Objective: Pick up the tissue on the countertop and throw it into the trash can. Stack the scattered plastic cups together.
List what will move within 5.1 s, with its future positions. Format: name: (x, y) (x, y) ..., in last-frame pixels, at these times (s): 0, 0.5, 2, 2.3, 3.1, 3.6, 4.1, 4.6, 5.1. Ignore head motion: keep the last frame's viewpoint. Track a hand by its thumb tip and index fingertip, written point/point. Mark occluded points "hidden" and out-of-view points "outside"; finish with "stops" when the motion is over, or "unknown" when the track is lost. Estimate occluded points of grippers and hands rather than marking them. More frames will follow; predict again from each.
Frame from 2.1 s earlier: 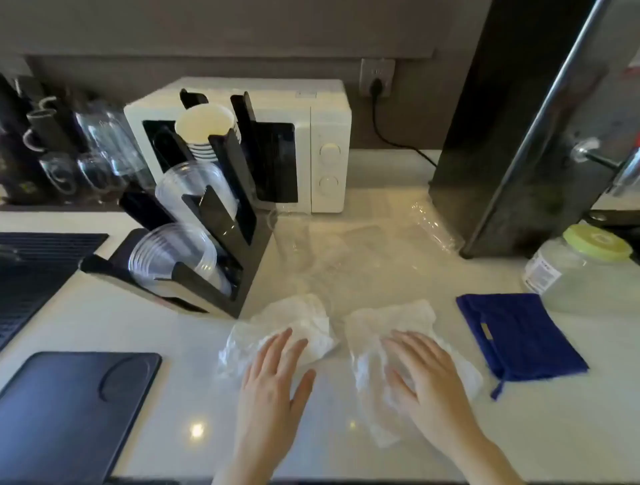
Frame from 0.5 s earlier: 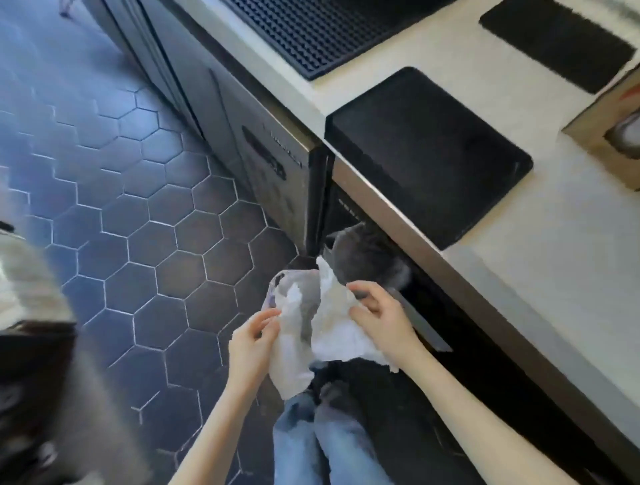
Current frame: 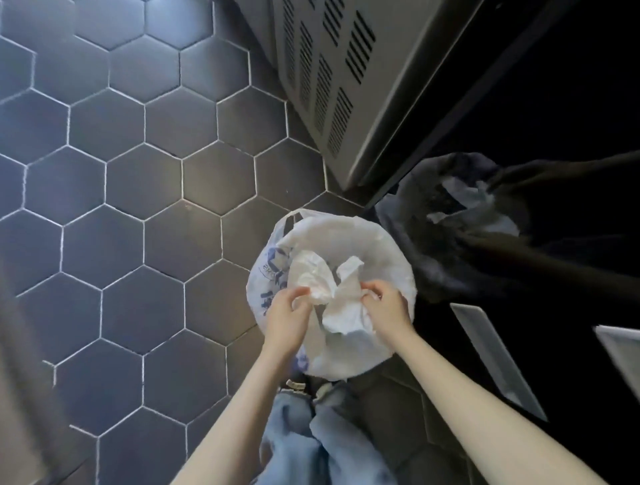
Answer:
crumpled white tissue: (346, 300) (332, 306) hidden hidden hidden hidden hidden hidden hidden
left hand: (308, 301)/(312, 287) (323, 295)/(315, 286) unknown
right hand: (366, 294)/(354, 291) (335, 292)/(333, 288) unknown

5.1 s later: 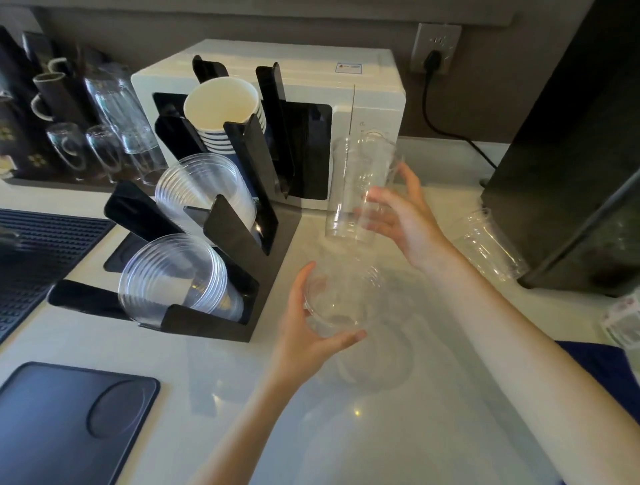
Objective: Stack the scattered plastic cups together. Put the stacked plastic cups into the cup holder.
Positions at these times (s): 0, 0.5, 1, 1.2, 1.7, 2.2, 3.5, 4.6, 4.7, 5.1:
clear plastic cup: (344, 298) (338, 297) (380, 276) (402, 275) (404, 273) (407, 276) (308, 194) (178, 253) (185, 259) hidden
clear plastic cup: (344, 291) (339, 292) (389, 273) (414, 270) (418, 268) (419, 268) (308, 174) (142, 258) (151, 266) hidden
clear plastic cup: (358, 188) (341, 277) (386, 265) (408, 265) (410, 264) (413, 260) (312, 159) (177, 241) (183, 249) hidden
clear plastic cup: (490, 247) (490, 247) (490, 247) (487, 242) (492, 196) (429, 227) (308, 130) (135, 249) (145, 258) (159, 271)
left hand: (369, 335)/(321, 262) (368, 332)/(322, 259) (403, 310)/(369, 237) (431, 310)/(395, 237) (435, 307)/(400, 237) (440, 305)/(401, 236) (336, 209)/outside (139, 320)/(97, 197) (145, 326)/(112, 206) (117, 289)/(128, 227)
right hand: (364, 191)/(388, 160) (363, 310)/(375, 242) (486, 249)/(477, 244) (491, 261)/(504, 243) (501, 228)/(533, 197) (434, 273)/(476, 205) (416, 71)/(380, 54) (157, 269)/(176, 219) (169, 273)/(182, 227) (206, 270)/(208, 235)

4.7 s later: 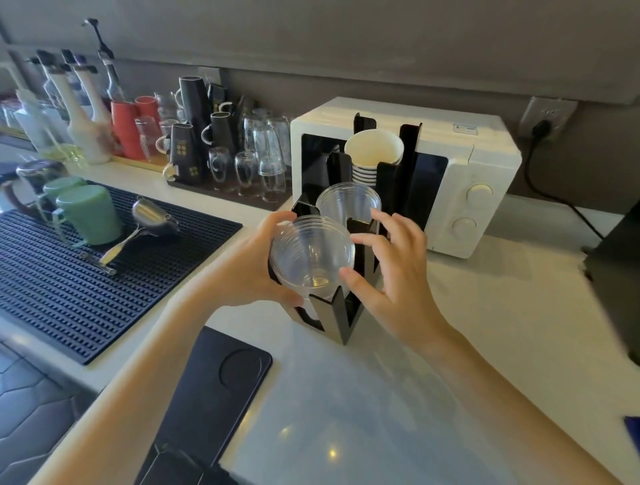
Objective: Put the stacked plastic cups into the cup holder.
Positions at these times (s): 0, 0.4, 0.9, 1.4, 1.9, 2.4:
left hand: (307, 301)/(300, 211) (305, 268)/(301, 228) (287, 249)/(296, 252) (287, 246)/(298, 261) (282, 247)/(291, 257) (279, 240)/(289, 263)
right hand: (341, 264)/(347, 234) (365, 268)/(364, 243) (360, 278)/(338, 278) (361, 279)/(335, 277) (358, 285)/(341, 280) (355, 283)/(344, 286)

